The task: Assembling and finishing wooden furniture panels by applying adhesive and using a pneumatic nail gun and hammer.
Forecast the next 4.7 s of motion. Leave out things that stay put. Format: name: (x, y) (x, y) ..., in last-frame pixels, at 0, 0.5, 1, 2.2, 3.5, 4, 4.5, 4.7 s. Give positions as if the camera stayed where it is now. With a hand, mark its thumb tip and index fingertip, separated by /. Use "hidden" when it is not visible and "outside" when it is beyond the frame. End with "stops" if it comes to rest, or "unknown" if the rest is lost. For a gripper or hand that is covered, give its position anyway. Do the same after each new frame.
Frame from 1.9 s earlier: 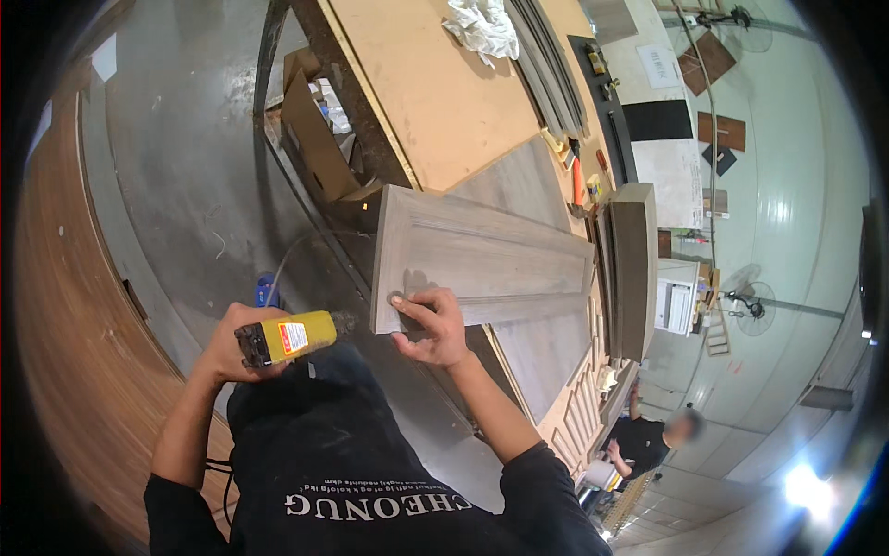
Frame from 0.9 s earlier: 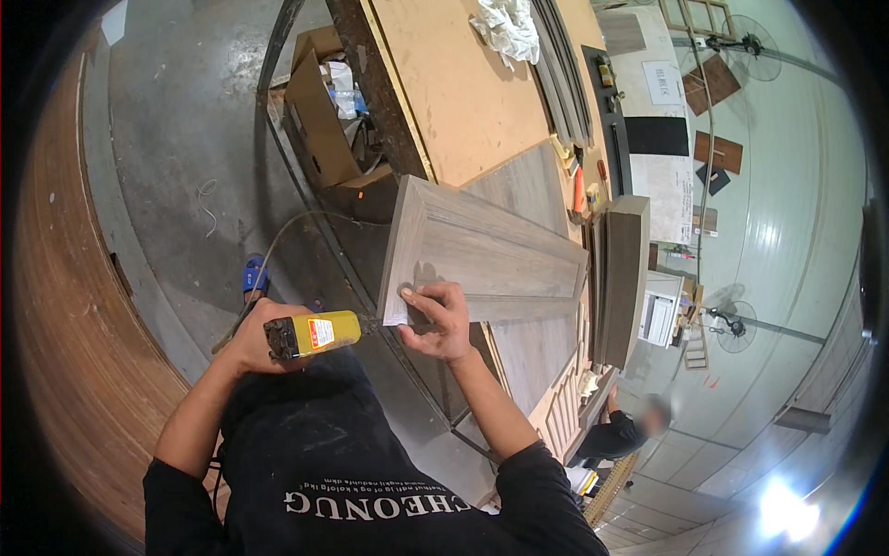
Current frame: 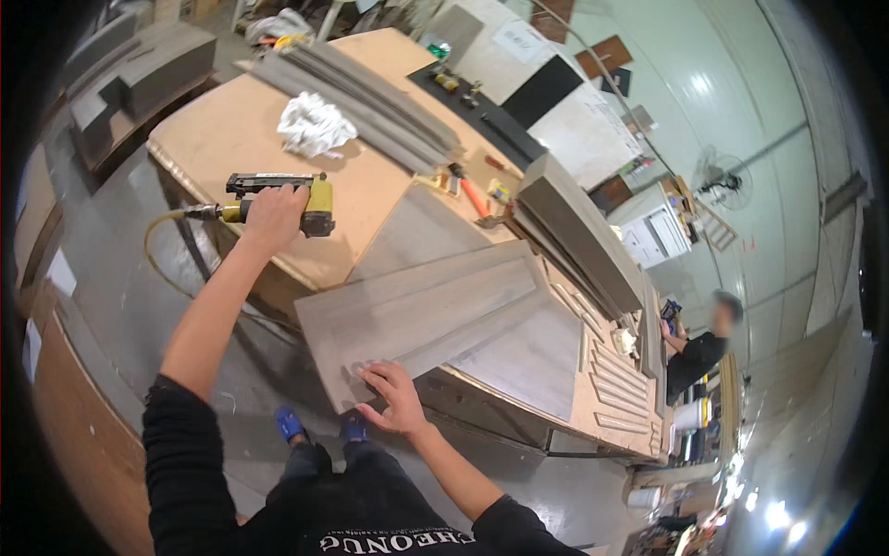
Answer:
yellow pneumatic nail gun: (282, 204) (306, 205) (306, 205) (306, 205) (354, 434) (362, 463) stops
grey framed wooden door panel: (428, 314) (446, 324) (469, 352) (485, 378) (490, 365) (486, 373) stops
left hand: (292, 213)/(298, 202) (317, 334)/(315, 324) (359, 430)/(357, 419) (403, 479)/(401, 462) (334, 449)/(341, 419) (346, 480)/(351, 464) stops
right hand: (361, 405)/(361, 371) (439, 368)/(469, 356) (467, 386)/(491, 371) (424, 478)/(429, 454) (427, 489)/(431, 465) stops

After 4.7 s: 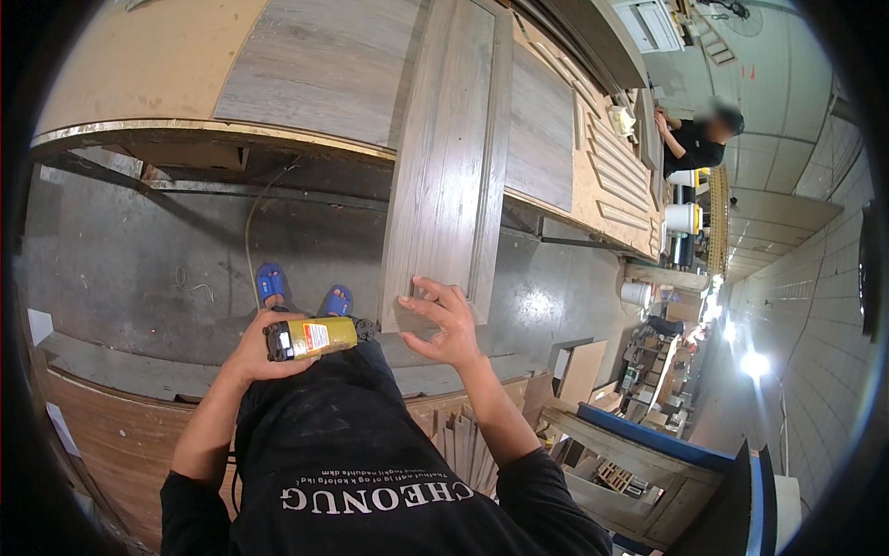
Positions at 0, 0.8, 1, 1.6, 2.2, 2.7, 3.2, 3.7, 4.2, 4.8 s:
yellow pneumatic nail gun: (314, 338) (187, 11) (201, 7) (213, 4) stops
grey framed wooden door panel: (450, 156) (448, 146) (461, 166) (464, 167) (461, 139) (487, 68) (474, 64) (470, 47) (469, 58) (451, 68)
left hand: (310, 366)/(310, 329) (185, 51)/(202, 6) (225, 33)/(233, 1) (282, 83)/(267, 66) (119, 193)/(127, 215) (91, 60)/(95, 71) (126, 94)/(114, 73) (183, 37)/(182, 5) (195, 6)/(211, 5) (202, 26)/(212, 26)
right hand: (411, 333)/(406, 302) (425, 314)/(414, 313) (458, 336)/(458, 331) (552, 249)/(561, 244) (575, 176)/(572, 173) (606, 112)/(607, 108) (591, 119)/(596, 118) (609, 120)/(603, 115) (609, 123)/(600, 114) (604, 122)/(592, 111)

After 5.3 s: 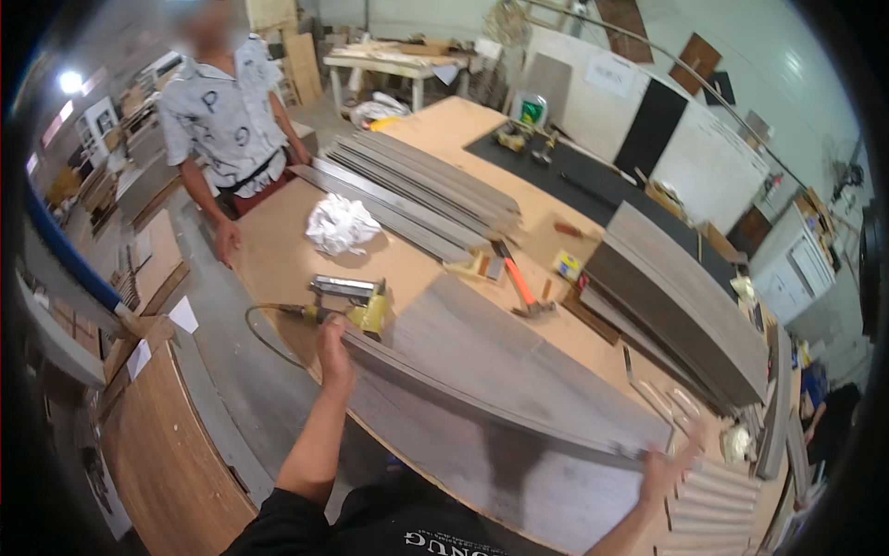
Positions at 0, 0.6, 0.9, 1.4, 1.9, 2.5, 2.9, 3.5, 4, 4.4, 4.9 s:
grey framed wooden door panel: (486, 410) (523, 451) (498, 418) (483, 418) (485, 419) (488, 419) (492, 429) (498, 447) (497, 446) (504, 436) (513, 441)
orange-handled claw hammer: (517, 281) (512, 303) (476, 261) (292, 323) (295, 321) (351, 273) (438, 272) stops
left hand: (337, 322)/(340, 331) (514, 299)/(519, 296) (469, 264)/(484, 248) (305, 329)/(293, 324) (319, 307)/(308, 304) (383, 270)/(379, 257) (333, 335)/(340, 314) (401, 326)/(393, 324) (404, 329)/(397, 325) (397, 315)/(391, 314) (332, 334)/(326, 333)
right hand: (653, 445)/(690, 424) (498, 442)/(506, 431) (505, 429)/(520, 412) (499, 432)/(530, 425) (502, 429)/(533, 424) (503, 428)/(534, 422) (707, 475)/(721, 479) (656, 498)/(660, 511) (632, 504)/(636, 506) (636, 498)/(634, 506) (610, 528)/(609, 532)

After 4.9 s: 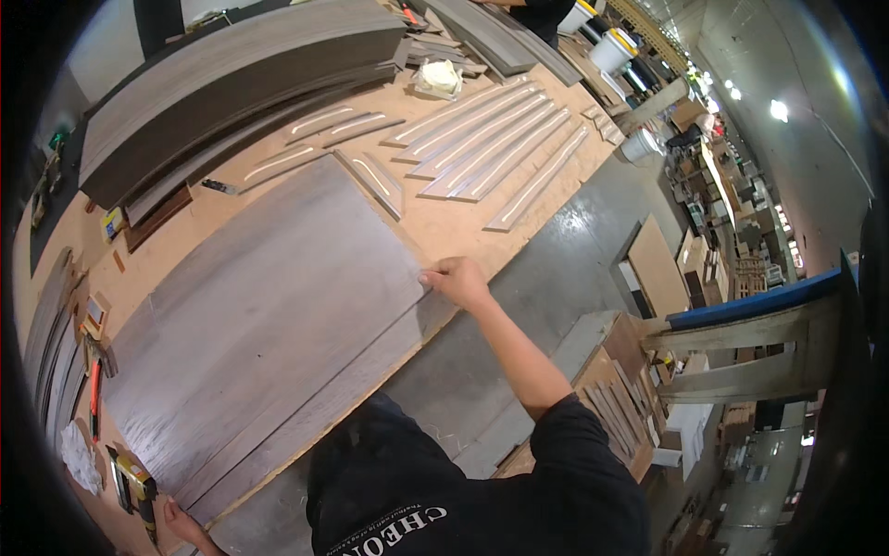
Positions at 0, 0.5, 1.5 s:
grey framed wooden door panel: (264, 354) (267, 354) (248, 345)
left hand: (167, 500)/(171, 502) (182, 514)/(170, 506) (177, 495)/(153, 489)
right hand: (420, 276)/(428, 274) (433, 290)/(434, 283) (417, 256)/(413, 219)

